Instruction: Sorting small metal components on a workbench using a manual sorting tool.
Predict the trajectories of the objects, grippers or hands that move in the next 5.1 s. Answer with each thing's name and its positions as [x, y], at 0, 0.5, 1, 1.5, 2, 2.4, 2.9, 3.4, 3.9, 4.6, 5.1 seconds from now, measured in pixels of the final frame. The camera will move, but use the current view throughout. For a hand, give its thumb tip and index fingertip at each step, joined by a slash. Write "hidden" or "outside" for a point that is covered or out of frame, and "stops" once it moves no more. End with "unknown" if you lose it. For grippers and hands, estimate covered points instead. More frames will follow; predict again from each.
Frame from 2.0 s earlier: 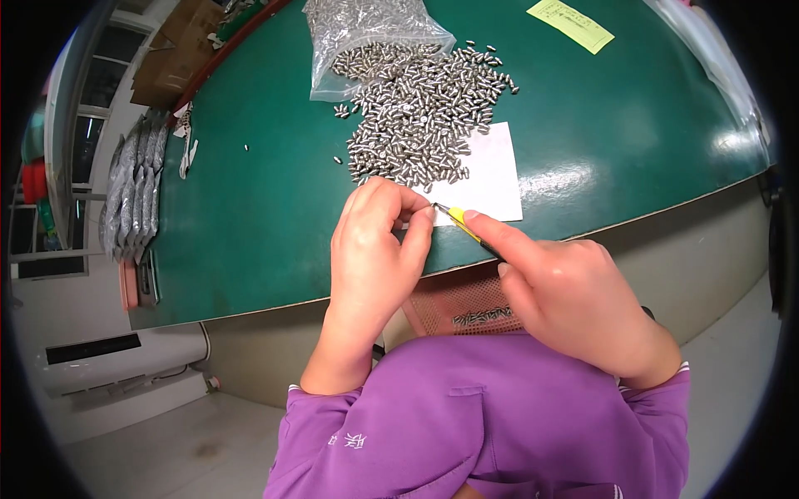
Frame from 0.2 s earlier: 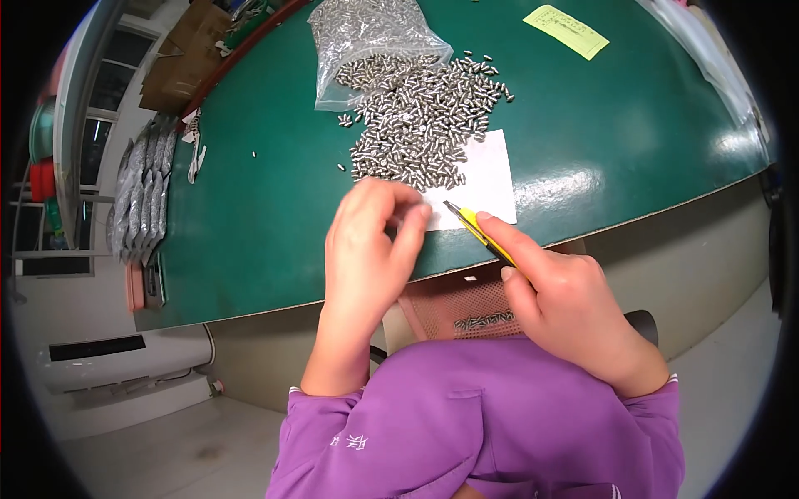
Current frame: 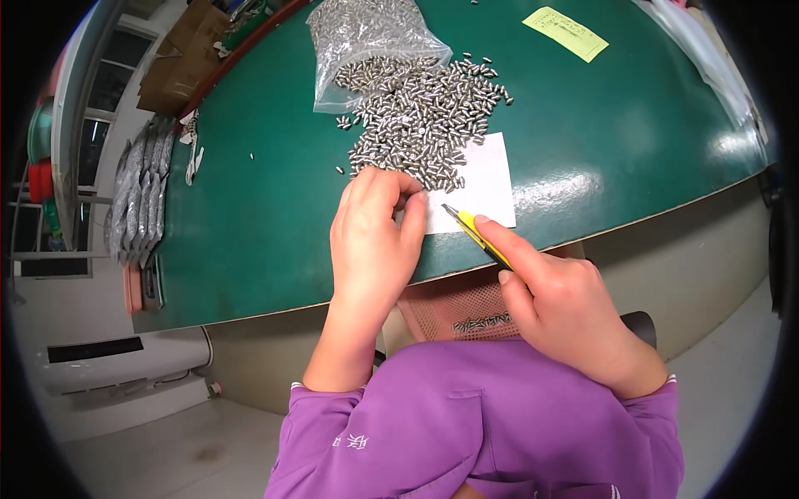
yellow utility knife: [476, 232] [460, 239] [459, 236] [472, 234] [464, 239] [464, 237] [469, 238] [462, 241] [466, 240] [459, 240] [457, 240]
small metal pellet: hidden [424, 215] [429, 230] hidden hidden hidden hidden hidden hidden hidden hidden
small metal pellet: hidden hidden hidden [420, 204] [429, 214] [441, 232] hidden hidden hidden hidden hidden
small metal pellet: hidden hidden hidden hidden hidden hidden [415, 201] [427, 217] [447, 250] hidden hidden
left hand: [420, 199]/[408, 196] [416, 220]/[410, 220] [422, 231]/[417, 230] [413, 207]/[406, 205] [422, 220]/[414, 223] [429, 238]/[424, 238] [405, 207]/[404, 198] [414, 222]/[405, 226] [422, 241]/[414, 239] [416, 224]/[405, 224] [417, 223]/[405, 229]
right hand: [512, 277]/[481, 221] [503, 284]/[468, 231] [504, 280]/[465, 228] [507, 278]/[476, 222] [505, 284]/[469, 228] [506, 280]/[469, 227] [506, 280]/[473, 224] [504, 289]/[470, 232] [505, 281]/[468, 226] [500, 285]/[466, 229] [501, 288]/[461, 232]

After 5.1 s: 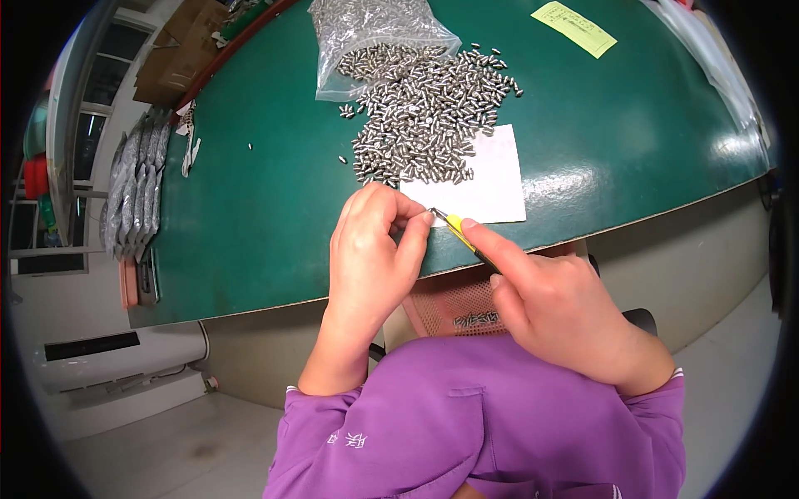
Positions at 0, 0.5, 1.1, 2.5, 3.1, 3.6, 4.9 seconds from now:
yellow utility knife: [464, 235] [482, 231] [467, 230] [463, 236] [459, 233] [486, 227] [485, 237]
small metal pellet: [431, 211] [459, 285] hidden hidden hidden hidden hidden
small metal pellet: hidden hidden [429, 205] [423, 209] [425, 209] [461, 260] hidden
left hand: [422, 216]/[410, 222] [401, 196]/[399, 191] [423, 213]/[411, 214] [417, 217]/[411, 211] [416, 216]/[410, 214] [411, 238]/[407, 220] [424, 211]/[421, 203]
right hand: [509, 284]/[470, 227] [513, 282]/[491, 219] [511, 280]/[474, 222] [501, 283]/[475, 224] [507, 280]/[466, 225] [518, 273]/[495, 212] [524, 278]/[487, 223]

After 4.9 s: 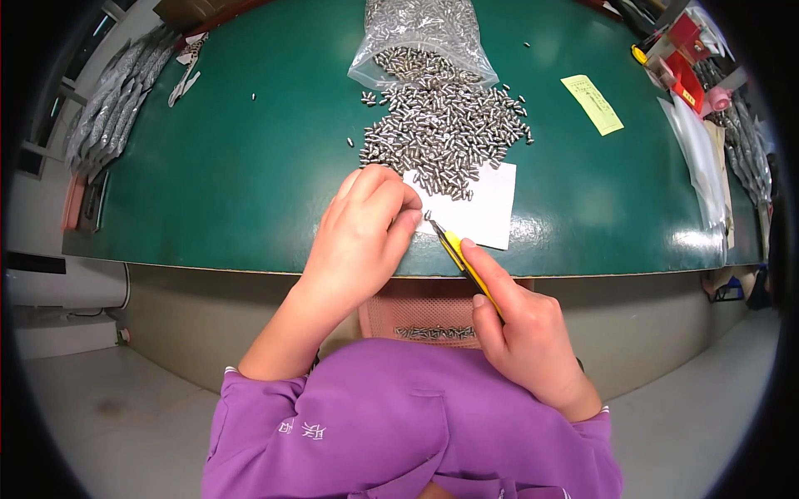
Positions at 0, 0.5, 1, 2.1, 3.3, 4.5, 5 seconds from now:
yellow utility knife: [461, 256] [462, 254] [460, 251] [460, 250] [459, 252] [459, 245] [478, 246]
small metal pellet: hidden hidden hidden [420, 217] [431, 243] hidden hidden
small metal pellet: hidden hidden hidden hidden hidden [428, 214] [437, 279]
left hand: [409, 216]/[411, 207] [415, 220]/[412, 216] [414, 222]/[411, 218] [405, 218]/[405, 210] [414, 243]/[414, 230] [415, 214]/[426, 180] [422, 216]/[425, 195]
right hand: [485, 301]/[468, 244] [479, 300]/[472, 236] [482, 300]/[470, 233] [474, 297]/[471, 232] [477, 296]/[467, 236] [483, 292]/[471, 232] [492, 292]/[487, 232]

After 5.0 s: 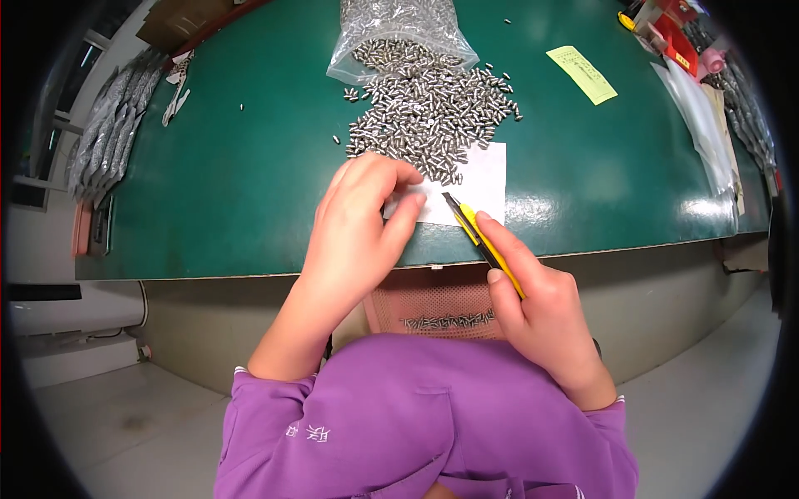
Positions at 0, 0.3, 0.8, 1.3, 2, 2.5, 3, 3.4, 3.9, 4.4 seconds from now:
yellow utility knife: [474, 230] [469, 231] [471, 229] [457, 240] [451, 235] [473, 231] [457, 238] [455, 239] [457, 239] [472, 233]
small metal pellet: hidden [422, 180] [429, 193] [420, 207] [419, 208] hidden hidden hidden hidden hidden
small metal pellet: hidden hidden hidden hidden hidden hidden [420, 205] [422, 207] [426, 208] [430, 249]
left hand: [415, 204]/[415, 183] [412, 186]/[407, 181] [417, 197]/[416, 189] [411, 215]/[399, 213] [411, 215]/[401, 212] [416, 180]/[420, 171] [415, 212]/[403, 209] [413, 213]/[399, 214] [417, 214]/[401, 217] [410, 212]/[406, 206]
right hand: [494, 276]/[481, 214] [489, 275]/[473, 215] [489, 276]/[480, 213] [484, 286]/[464, 226] [491, 282]/[457, 226] [499, 278]/[482, 218] [485, 287]/[465, 227] [485, 289]/[465, 229] [482, 290]/[465, 226] [489, 280]/[479, 219]

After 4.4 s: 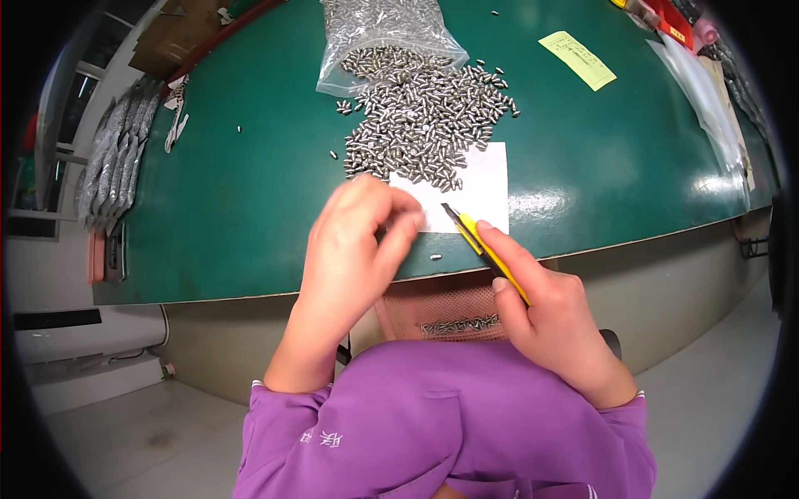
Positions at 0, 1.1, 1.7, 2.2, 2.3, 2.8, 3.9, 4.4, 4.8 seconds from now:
yellow utility knife: [476, 238] [457, 239] [451, 234] [464, 239] [464, 238] [464, 237] [456, 241] [442, 239] [428, 231]
small metal pellet: hidden hidden hidden hidden [411, 187] [412, 203] [406, 208] [409, 210] [397, 211]
left hand: [412, 221]/[407, 216] [409, 214]/[403, 212] [408, 215]/[402, 214] [389, 183]/[388, 172] [393, 189]/[391, 178] [406, 209]/[399, 202] [398, 214]/[394, 207] [396, 215]/[391, 211] [390, 217]/[382, 216]
right hand: [498, 284]/[481, 224] [486, 287]/[466, 226] [492, 284]/[457, 228] [490, 284]/[473, 223] [488, 285]/[472, 222] [486, 284]/[473, 221] [485, 288]/[464, 232] [475, 287]/[451, 234] [467, 287]/[441, 230]

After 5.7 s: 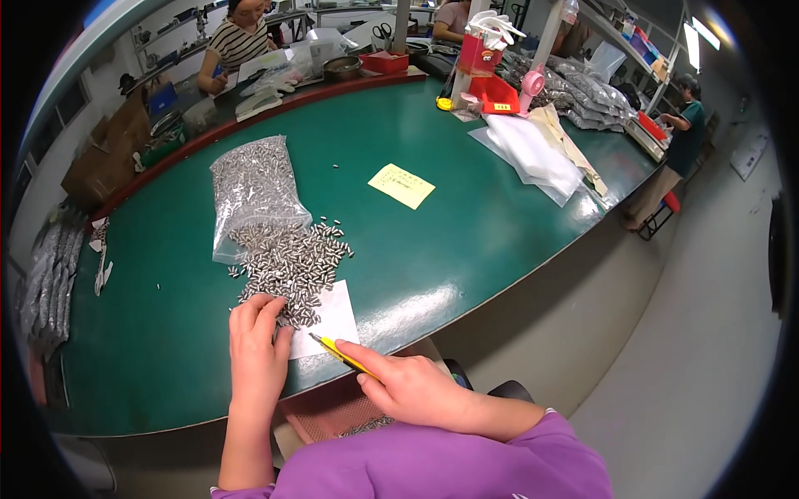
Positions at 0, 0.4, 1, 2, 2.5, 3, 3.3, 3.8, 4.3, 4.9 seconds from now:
yellow utility knife: [338, 352] [338, 353] hidden [353, 351] [343, 358] [321, 360] [322, 358] [323, 357] [323, 356] [331, 354]
small metal pellet: hidden hidden hidden hidden hidden [295, 346] [297, 345] [298, 344] [305, 360] hidden
left hand: [286, 330]/[281, 307] [290, 336]/[287, 312] [271, 324]/[263, 308] [263, 338]/[261, 324] [282, 340]/[279, 333] [293, 352]/[284, 352] [294, 352]/[285, 352] [294, 351]/[285, 352] [300, 364]/[293, 361] [295, 347]/[288, 345]

